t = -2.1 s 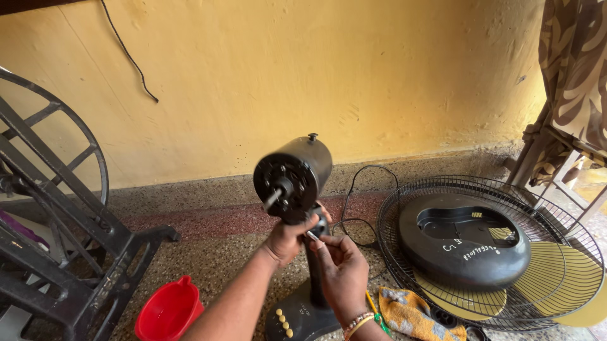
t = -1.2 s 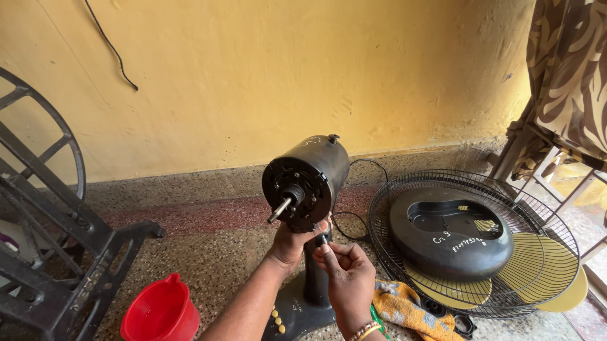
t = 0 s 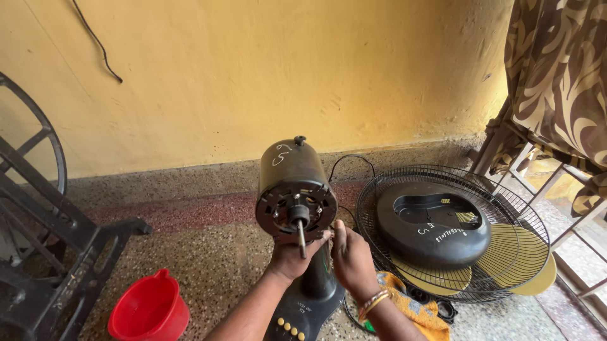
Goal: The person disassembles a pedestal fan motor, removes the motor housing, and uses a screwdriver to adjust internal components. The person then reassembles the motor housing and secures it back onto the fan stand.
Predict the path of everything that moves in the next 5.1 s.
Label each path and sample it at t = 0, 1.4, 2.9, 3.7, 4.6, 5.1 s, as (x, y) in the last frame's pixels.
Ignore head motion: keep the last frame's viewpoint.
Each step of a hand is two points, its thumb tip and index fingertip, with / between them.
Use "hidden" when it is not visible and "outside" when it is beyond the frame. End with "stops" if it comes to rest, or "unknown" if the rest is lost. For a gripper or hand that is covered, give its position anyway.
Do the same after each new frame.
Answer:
left hand: (329, 236)/(327, 223) (323, 235)/(321, 223) (317, 235)/(322, 226) (315, 238)/(320, 228) stops
right hand: (338, 222)/(333, 243) (329, 222)/(327, 219) (325, 227)/(326, 224) (322, 223)/(318, 209) (325, 226)/(324, 221) (324, 221)/(326, 218)

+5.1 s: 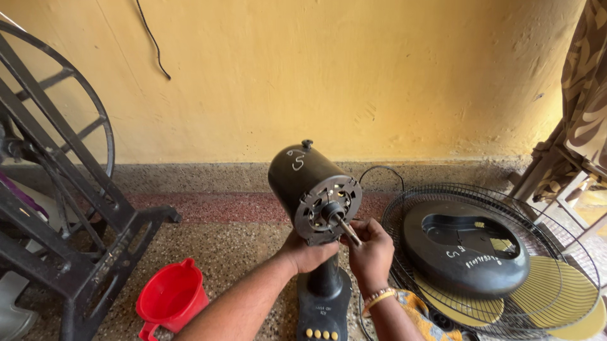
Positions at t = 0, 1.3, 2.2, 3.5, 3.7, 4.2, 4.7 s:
black fan motor on its stand: (318, 220) (314, 216) (316, 210) (317, 204) (320, 209) (319, 215) (327, 218)
left hand: (334, 246)/(339, 238) (350, 231)/(349, 203) (350, 248)/(346, 207) (329, 234)/(330, 215) (334, 239)/(334, 225) (332, 244)/(330, 230) (338, 246)/(339, 231)
right hand: (347, 231)/(349, 228) (300, 247)/(367, 174) (292, 230)/(362, 176) (301, 221)/(363, 163) (313, 242)/(372, 170) (377, 287)/(378, 271) (376, 235)/(374, 229)

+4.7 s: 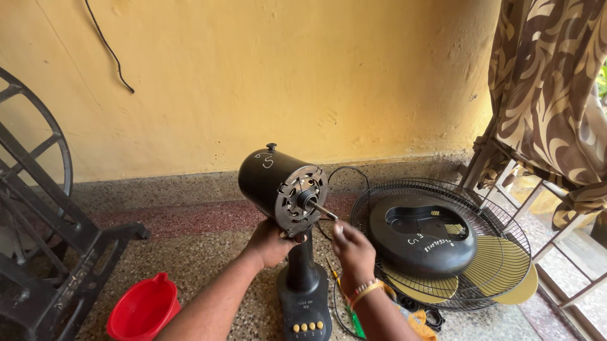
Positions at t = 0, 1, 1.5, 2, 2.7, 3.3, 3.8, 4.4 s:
right hand: (336, 226)/(334, 222) (319, 219)/(319, 225) (317, 217)/(320, 226) (314, 213)/(319, 217) (317, 220)/(320, 219) (317, 214)/(319, 220) (314, 229)/(309, 222) (334, 219)/(332, 217)

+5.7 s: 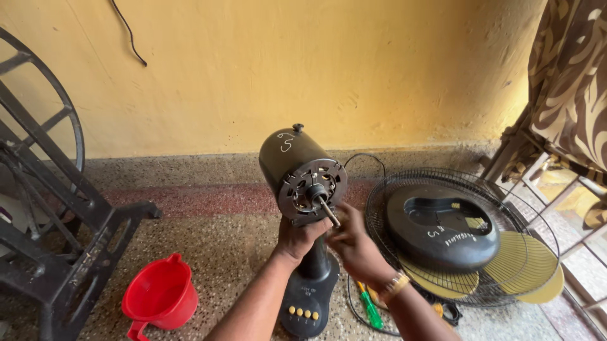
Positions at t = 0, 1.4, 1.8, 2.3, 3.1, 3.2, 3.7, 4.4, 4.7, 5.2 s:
black fan motor on its stand: (306, 205) (271, 183) (280, 190) (286, 201) (297, 198) (300, 199) (305, 198) (311, 197) stops
small silver bolt: hidden (347, 241) (333, 245) (334, 235) (336, 237) (337, 237) (342, 240) (343, 222) (342, 223) hidden
left hand: (329, 222)/(327, 207) (281, 194)/(303, 188) (298, 206)/(311, 198) (313, 211)/(314, 202) (321, 206)/(327, 205) (322, 207)/(327, 205) (328, 208)/(333, 205) stops
right hand: (332, 243)/(338, 212) (358, 241)/(357, 244) (349, 242)/(342, 249) (343, 235)/(346, 240) (343, 238)/(345, 247) (344, 239)/(346, 247) (350, 244)/(351, 251) (345, 225)/(353, 221) (340, 227)/(347, 230) (335, 226)/(345, 233)

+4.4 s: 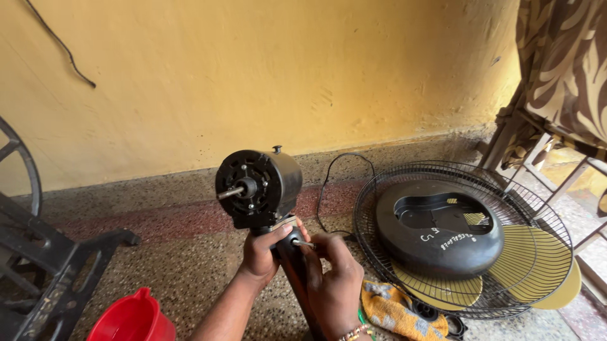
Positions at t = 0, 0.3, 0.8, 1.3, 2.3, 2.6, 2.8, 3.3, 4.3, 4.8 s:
black fan motor on its stand: (267, 216) (267, 216) (267, 216) (259, 218) (261, 223) (272, 226) (270, 221) (241, 214) (262, 223) (260, 225)
green and yellow screwdriver: (354, 307) (354, 307) (354, 307) (354, 307) (354, 307) (354, 307) (351, 304) (346, 297) (331, 286) (322, 280)
left hand: (288, 229)/(297, 221) (291, 228)/(300, 223) (291, 228)/(298, 222) (292, 225)/(295, 219) (284, 230)/(285, 226) (294, 251)/(300, 237) (293, 245)/(297, 234) (265, 234)/(269, 227) (288, 247)/(293, 227) (281, 250)/(284, 240)
right hand: (305, 246)/(314, 241) (298, 249)/(307, 252) (293, 248)/(305, 255) (278, 268)/(298, 243) (264, 259)/(283, 234) (269, 254)/(295, 239) (279, 262)/(294, 238) (319, 326)/(327, 329) (275, 253)/(282, 223) (327, 283)/(331, 271)

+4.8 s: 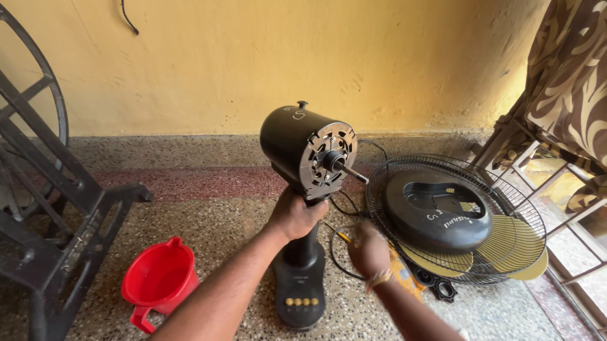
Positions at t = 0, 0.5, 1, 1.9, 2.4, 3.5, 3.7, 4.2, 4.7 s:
black fan motor on its stand: (309, 182) (299, 179) (296, 185) (296, 188) (296, 188) (297, 189) (296, 190) (298, 185) (299, 184)
green and yellow screwdriver: (345, 239) (367, 257) stops
left hand: (328, 204)/(328, 197) (321, 201)/(325, 189) (322, 207)/(324, 193) (303, 205)/(314, 185) (305, 212)/(318, 190) (297, 340)/(293, 337) (291, 322)/(282, 327) (283, 201)/(283, 198) (290, 202)/(289, 196)
right hand: (347, 242)/(351, 232) (295, 231)/(318, 184) (297, 210)/(315, 194) (297, 213)/(317, 198) (303, 211)/(317, 202) (299, 219)/(315, 207) (299, 217)/(314, 205) (296, 214)/(315, 205) (294, 213)/(316, 204)

